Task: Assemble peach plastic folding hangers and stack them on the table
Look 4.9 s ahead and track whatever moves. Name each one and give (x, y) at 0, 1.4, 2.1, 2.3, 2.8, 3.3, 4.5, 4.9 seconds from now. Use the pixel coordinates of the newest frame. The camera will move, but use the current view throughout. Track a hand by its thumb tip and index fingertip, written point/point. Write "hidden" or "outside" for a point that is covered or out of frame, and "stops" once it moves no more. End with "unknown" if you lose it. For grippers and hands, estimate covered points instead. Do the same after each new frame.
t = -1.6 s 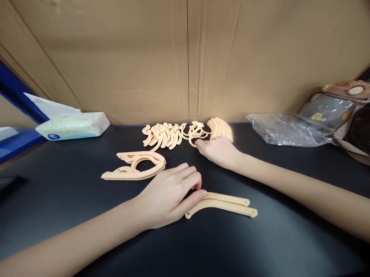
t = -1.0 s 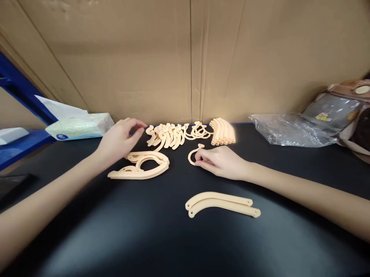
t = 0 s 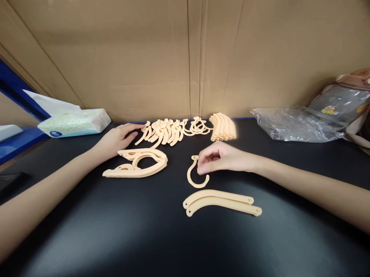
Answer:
short peach notched hanger piece: (143, 135) (179, 145) (180, 143) (179, 145) (178, 148) (178, 148) (224, 163) (224, 164)
short peach notched hanger piece: hidden (148, 132) (148, 132) (148, 132) (142, 131) (141, 128) (129, 109) (203, 154)
left hand: (140, 132)/(145, 126) (162, 147)/(178, 145) (147, 124)/(155, 126) (136, 120)/(146, 126) (140, 131)/(138, 133) (136, 134)/(131, 136) (128, 121)/(128, 121) (181, 154)/(183, 158)
right hand: (197, 172)/(198, 174) (198, 143)/(192, 145) (196, 148)/(198, 151) (196, 149)/(198, 153) (196, 151)/(197, 154) (196, 150)/(197, 153) (241, 163)/(254, 168) (241, 164)/(252, 166)

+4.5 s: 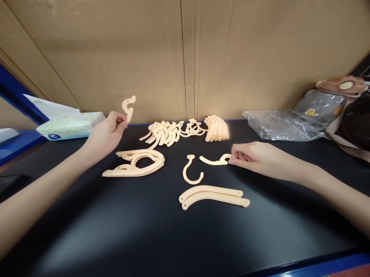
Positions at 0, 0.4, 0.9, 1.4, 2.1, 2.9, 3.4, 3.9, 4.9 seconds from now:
short peach notched hanger piece: (129, 112) (196, 152) (207, 176) (214, 173) (218, 165) stops
left hand: (127, 123)/(127, 124) (176, 152)/(179, 156) (190, 174)/(197, 178) (190, 175)/(197, 171) (185, 171)/(192, 170) (185, 172)/(192, 171) (185, 173)/(192, 173) (145, 165)/(153, 134) (124, 172)/(134, 142)
right hand: (231, 160)/(243, 164) (232, 161)/(241, 163) (223, 176)/(220, 167) (229, 164)/(226, 163) (230, 158)/(226, 158) (229, 160)/(224, 156) (230, 159)/(223, 157) (230, 158)/(224, 155) (229, 161)/(224, 159)

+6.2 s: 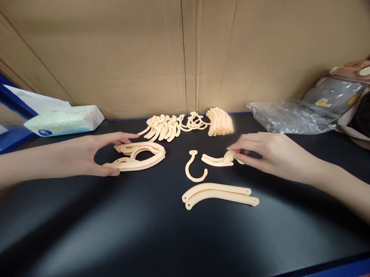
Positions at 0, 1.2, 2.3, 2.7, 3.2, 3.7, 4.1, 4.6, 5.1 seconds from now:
left hand: (121, 165)/(135, 136) (129, 164)/(140, 133) (131, 163)/(140, 128) (132, 164)/(141, 129) (130, 163)/(140, 129) (116, 159)/(132, 132) (111, 160)/(130, 131) (114, 161)/(128, 134) (118, 164)/(132, 128)

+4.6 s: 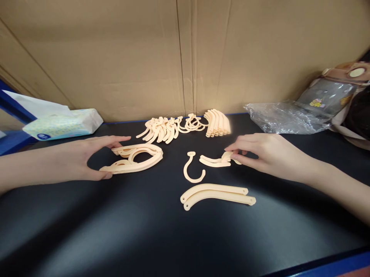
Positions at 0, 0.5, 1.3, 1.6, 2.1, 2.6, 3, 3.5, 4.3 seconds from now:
peach plastic hanger hook: (186, 168) (186, 168) (186, 168) (183, 169) (187, 175) (198, 194) (192, 163) (202, 154) (210, 158)
left hand: (113, 164)/(127, 137) (117, 167)/(131, 131) (180, 181)/(189, 173) (178, 180)/(189, 176) (184, 195)/(190, 193) (195, 218)/(196, 218) (185, 176)/(189, 179) (199, 157)/(205, 162) (201, 170)/(210, 165)
right hand: (233, 155)/(227, 154) (234, 155)/(228, 154) (232, 165)/(223, 163) (228, 173)/(218, 169) (224, 176)/(203, 161) (219, 180)/(207, 178) (220, 179)/(217, 173) (206, 187)/(203, 178) (215, 178)/(201, 167)

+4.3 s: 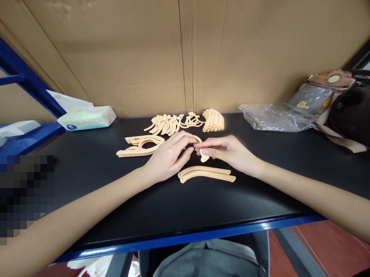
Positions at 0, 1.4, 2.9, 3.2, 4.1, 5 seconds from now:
peach plastic hanger hook: (199, 142) (208, 132) (207, 135) (206, 134) (202, 140) (209, 136)
long curved peach hanger arm: (207, 174) (207, 169) (184, 160) (184, 159) (185, 163) (184, 156)
left hand: (192, 150)/(199, 147) (198, 169)/(192, 168) (195, 157)/(182, 165) (196, 158)/(186, 163) (199, 160)/(189, 165) (193, 156)/(187, 160)
right hand: (201, 154)/(193, 148) (204, 145)/(201, 144) (201, 150)/(199, 147) (202, 149)/(200, 146) (201, 154)/(196, 150) (205, 148)/(201, 145)

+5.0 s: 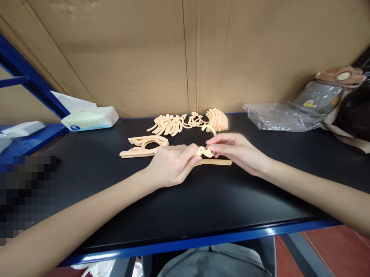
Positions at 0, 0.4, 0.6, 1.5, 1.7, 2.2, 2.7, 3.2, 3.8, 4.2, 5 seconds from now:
peach plastic hanger hook: (214, 136) (212, 137) (210, 139) (210, 144) (212, 141) stops
long curved peach hanger arm: (188, 157) (189, 162) (190, 165) (187, 165) (189, 165) (190, 164) (187, 162) (188, 162) (188, 161) (189, 161) (191, 156)
left hand: (198, 157)/(192, 161) (201, 163)/(191, 166) (203, 165)/(194, 165) (200, 165)/(192, 167) (197, 166)/(192, 170) (202, 166)/(196, 165) (202, 168)/(194, 167) (204, 166)/(193, 165) (206, 166)/(194, 165) (205, 164)/(194, 162) (202, 159)/(196, 164)
right hand: (211, 149)/(207, 145) (209, 150)/(205, 146) (208, 152)/(203, 148) (207, 163)/(204, 162) (209, 156)/(207, 153) (210, 154)/(208, 151) (208, 157)/(205, 156) (208, 156)/(206, 156) (208, 155)/(208, 155) (208, 153)/(208, 154) (211, 146)/(209, 148)

